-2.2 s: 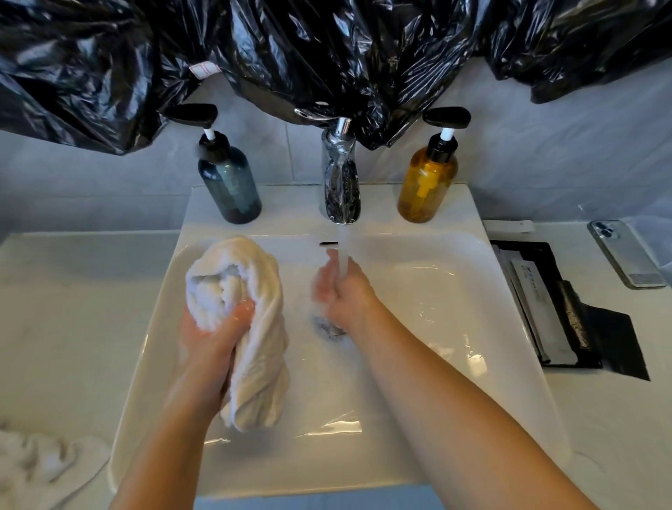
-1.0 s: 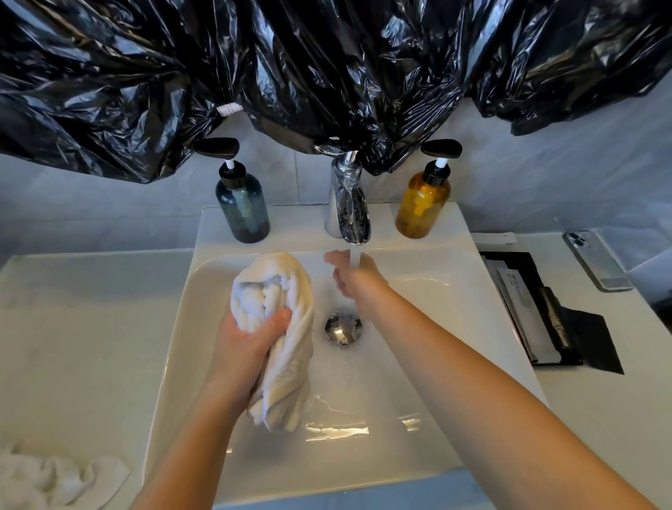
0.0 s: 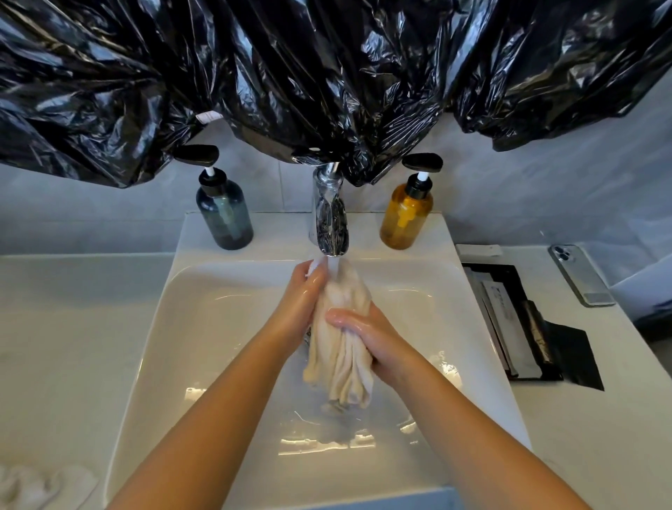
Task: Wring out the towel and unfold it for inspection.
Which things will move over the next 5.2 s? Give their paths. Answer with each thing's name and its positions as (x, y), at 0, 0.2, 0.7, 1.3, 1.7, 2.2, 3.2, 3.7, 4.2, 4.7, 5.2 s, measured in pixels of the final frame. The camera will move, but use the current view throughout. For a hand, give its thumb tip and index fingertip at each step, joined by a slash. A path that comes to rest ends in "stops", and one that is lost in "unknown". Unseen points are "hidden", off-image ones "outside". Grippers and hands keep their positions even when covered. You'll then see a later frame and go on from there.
white towel with orange lettering: (338, 336) (340, 298) (328, 301) (313, 308) (332, 303) (341, 306) (339, 382) (340, 363) (311, 309) (300, 309) (325, 303)
left hand: (334, 256)/(329, 268) (342, 340)/(305, 287) (323, 344)/(321, 318) (291, 334)/(282, 295) (332, 347)/(326, 279) (322, 337)/(318, 297) (311, 438)/(338, 410) (313, 421)/(338, 389) (311, 341)/(302, 314) (304, 331)/(293, 305) (312, 332)/(293, 277)
right hand: (322, 315)/(322, 296) (333, 289)/(324, 285) (345, 277)/(334, 270) (343, 263)/(316, 274) (353, 276)/(328, 270) (367, 263)/(340, 269) (341, 330)/(344, 337) (363, 304)/(354, 331) (314, 259)/(315, 265) (300, 274)/(319, 258) (362, 272)/(348, 266)

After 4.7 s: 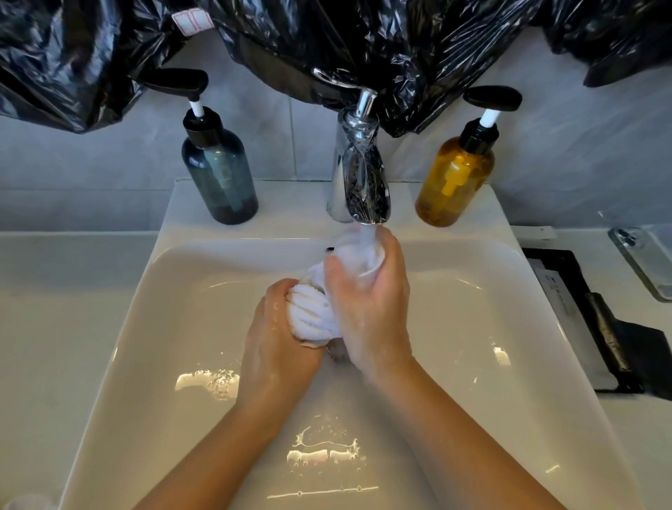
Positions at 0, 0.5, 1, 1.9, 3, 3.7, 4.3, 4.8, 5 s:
white towel with orange lettering: (319, 300) (352, 293) (381, 285) (374, 296) (371, 293) (336, 297) (330, 287) (349, 288) (359, 292)
left hand: (322, 328)/(310, 294) (334, 330)/(310, 257) (364, 275)/(345, 258) (340, 270)/(362, 283) (319, 267)/(347, 272) (297, 268)/(304, 300) (282, 248)/(289, 249) (304, 266)/(295, 261) (320, 262)/(315, 255)
right hand: (319, 253)/(347, 230) (401, 251)/(378, 246) (419, 250)/(395, 253) (433, 249)/(378, 244) (426, 251)/(383, 239) (374, 261)/(350, 254) (363, 254)/(352, 244) (404, 240)/(356, 253) (389, 252)/(363, 246)

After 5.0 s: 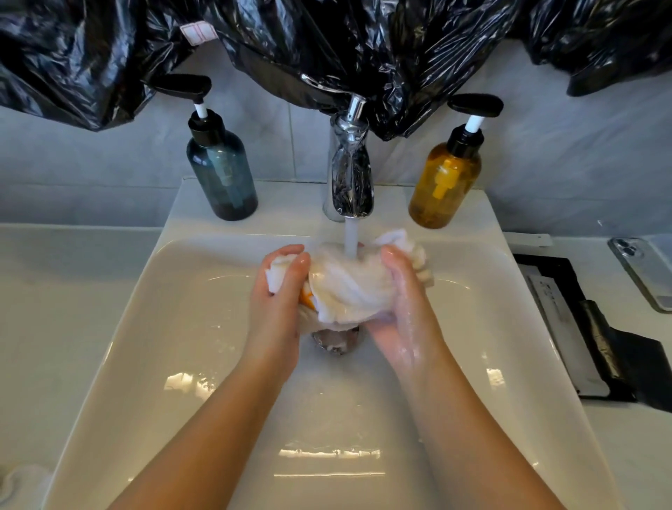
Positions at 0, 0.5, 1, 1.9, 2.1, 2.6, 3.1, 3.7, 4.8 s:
white towel with orange lettering: (346, 286) (341, 305) (330, 316) (317, 367) (315, 376) (335, 366) (353, 373) (329, 366) (320, 311)
left hand: (309, 255)/(307, 250) (314, 284)/(320, 295) (315, 369)/(312, 273) (284, 411)/(286, 333) (308, 428)/(317, 344) (322, 417)/(299, 318) (307, 336)/(313, 347) (293, 344)/(316, 342) (304, 300)/(320, 304)
right hand: (375, 247)/(354, 243) (358, 266)/(343, 260) (339, 279)/(335, 281) (313, 334)/(325, 325) (317, 349)/(332, 325) (376, 326)/(365, 320) (390, 335)/(393, 319) (354, 331)/(347, 324) (350, 225)/(337, 246)

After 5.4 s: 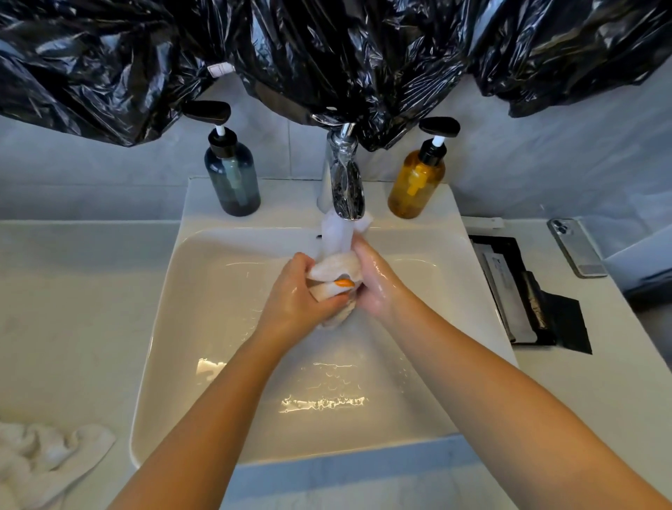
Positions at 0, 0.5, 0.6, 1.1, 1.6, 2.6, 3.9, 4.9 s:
white towel with orange lettering: (338, 271) (345, 283) (345, 283) (356, 305) (403, 367) (357, 370) (351, 324) (346, 334)
left hand: (354, 294)/(318, 276) (352, 269)/(339, 251) (353, 272)/(339, 255) (309, 267)/(302, 234) (389, 336)/(379, 323) (318, 296)/(310, 316) (341, 237)/(338, 250) (326, 232)/(328, 247)
right hand: (342, 222)/(324, 249) (344, 248)/(352, 250) (349, 252)/(358, 247) (401, 325)/(391, 268) (462, 376)/(446, 330) (406, 416)/(411, 390) (343, 258)/(343, 261) (342, 256)/(335, 259)

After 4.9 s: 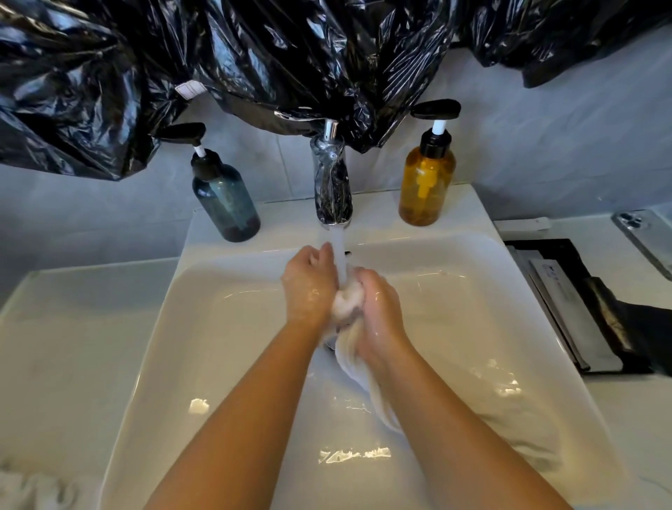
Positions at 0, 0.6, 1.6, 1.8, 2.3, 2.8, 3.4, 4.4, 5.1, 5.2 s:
white towel with orange lettering: (357, 366) (364, 359) (350, 372) (351, 362) (351, 302) (362, 308) (360, 333) (340, 339) (321, 313) (319, 317)
left hand: (325, 248)/(329, 265) (333, 280)/(332, 286) (344, 262)/(348, 276) (325, 253)/(329, 254) (266, 213)/(265, 214) (336, 309)/(330, 257) (350, 283)/(350, 296) (310, 254)/(320, 263) (306, 323)/(305, 321) (343, 328)/(328, 309)
right hand: (345, 273)/(337, 277) (349, 256)/(346, 264) (338, 276)/(333, 280) (346, 271)/(329, 280) (324, 301)/(325, 301) (362, 263)/(337, 264) (356, 258)/(345, 275) (332, 275)/(332, 282) (323, 257)/(315, 283) (321, 260)/(310, 285)

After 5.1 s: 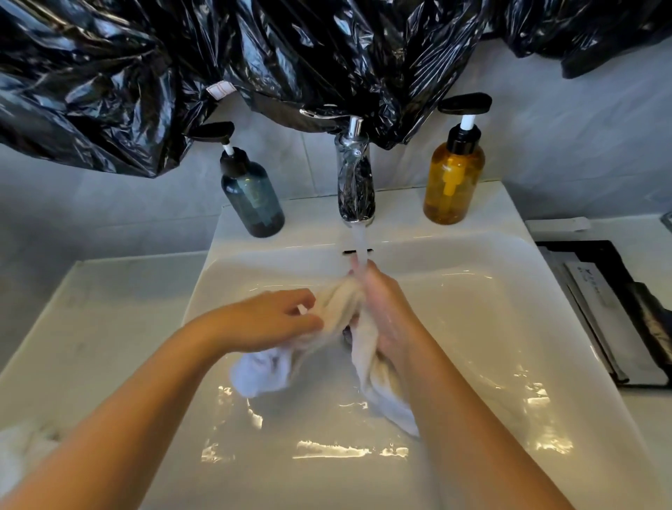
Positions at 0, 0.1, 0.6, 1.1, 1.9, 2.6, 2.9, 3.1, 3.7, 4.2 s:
white towel with orange lettering: (341, 310) (340, 314) (366, 272) (360, 304) (359, 304) (360, 317) (352, 292) (361, 283) (360, 355) (350, 310)
left hand: (326, 319)/(326, 317) (362, 325)/(349, 306) (342, 266)/(346, 244) (344, 250)/(348, 270) (340, 246)/(341, 264) (377, 272)/(357, 277) (348, 245)/(338, 268) (347, 251)/(344, 262) (372, 259)/(370, 285) (345, 248)/(341, 274)
right hand: (345, 254)/(337, 280) (342, 258)/(331, 281) (379, 276)/(374, 262) (365, 262)/(344, 267) (372, 262)/(350, 272) (372, 257)/(336, 283) (345, 309)/(350, 308) (382, 271)/(369, 270) (359, 276)/(350, 281) (366, 276)/(352, 279)

